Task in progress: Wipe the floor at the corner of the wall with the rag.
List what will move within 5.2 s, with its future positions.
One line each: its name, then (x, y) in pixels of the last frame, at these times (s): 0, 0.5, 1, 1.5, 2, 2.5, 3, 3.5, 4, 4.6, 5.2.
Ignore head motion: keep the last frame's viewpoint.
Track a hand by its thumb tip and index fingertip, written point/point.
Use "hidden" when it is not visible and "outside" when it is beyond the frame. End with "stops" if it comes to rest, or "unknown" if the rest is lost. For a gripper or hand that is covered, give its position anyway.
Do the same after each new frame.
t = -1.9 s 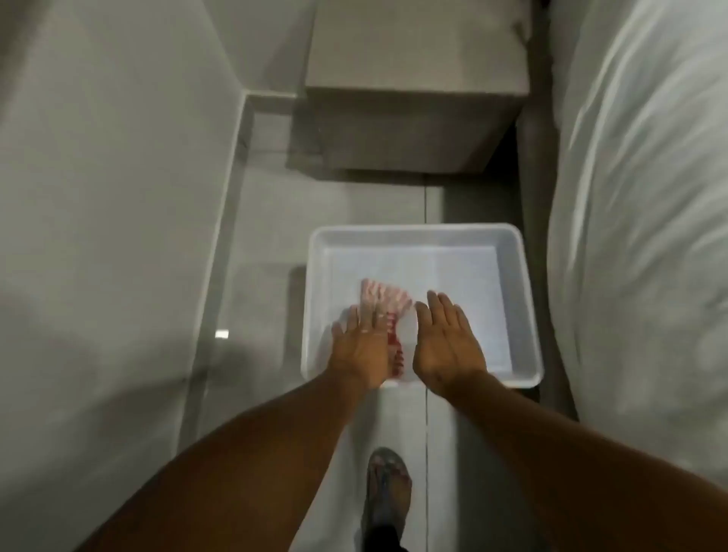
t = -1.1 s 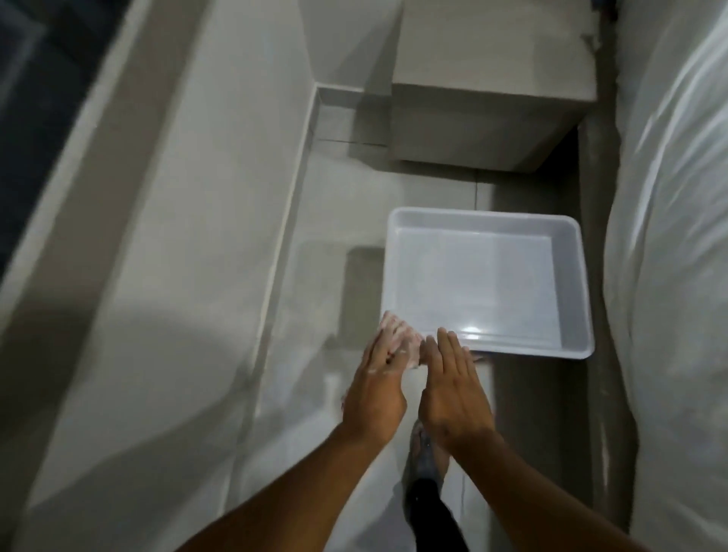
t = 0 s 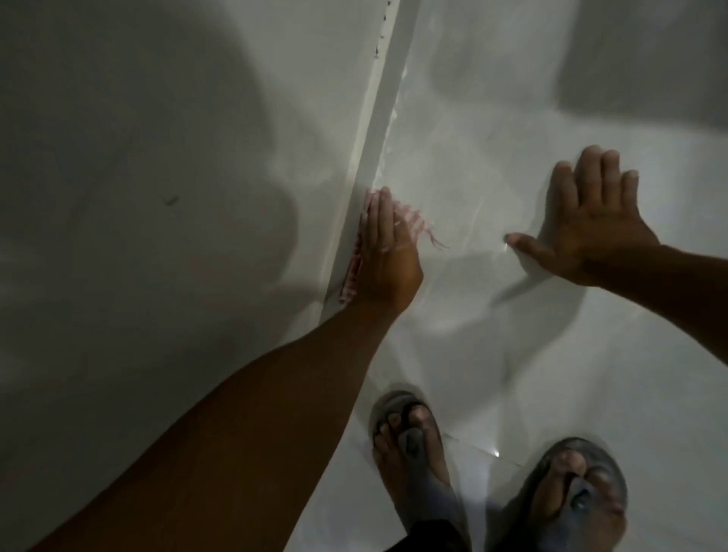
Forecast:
red and white checkered rag: (387, 233) (395, 201) (407, 170) (439, 38) (421, 107) outside (413, 137) outside (410, 126) outside (431, 82)
left hand: (397, 241)/(392, 209) (389, 217)/(400, 181) (403, 187)/(413, 151) (442, 65)/(471, 24) (411, 144)/(440, 99) (438, 29)/outside (415, 157)/(440, 127) outside (423, 136)/(434, 103) outside (451, 70)/(452, 25)
right hand: (507, 235)/(563, 166) (497, 234)/(559, 139) (524, 213)/(562, 150) (523, 211)/(563, 147) (526, 211)/(564, 151) stops

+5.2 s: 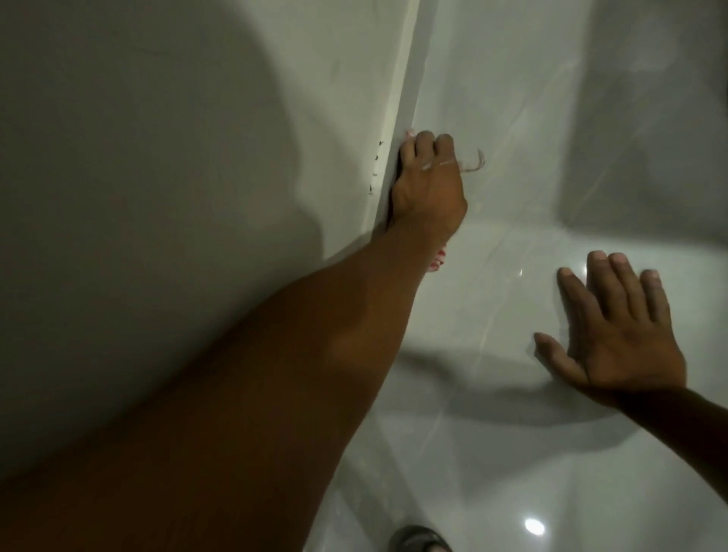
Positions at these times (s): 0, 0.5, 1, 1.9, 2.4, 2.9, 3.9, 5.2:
red and white checkered rag: (428, 199) (401, 294) (383, 374) (428, 189) (411, 255) (409, 266) (430, 157) (372, 431)
left hand: (447, 188)/(445, 148) (418, 321)/(416, 287) (407, 386)/(401, 352) (445, 185)/(445, 156) (410, 274)/(429, 238) (414, 278)/(431, 246) (434, 169)/(457, 129) (370, 456)/(401, 423)

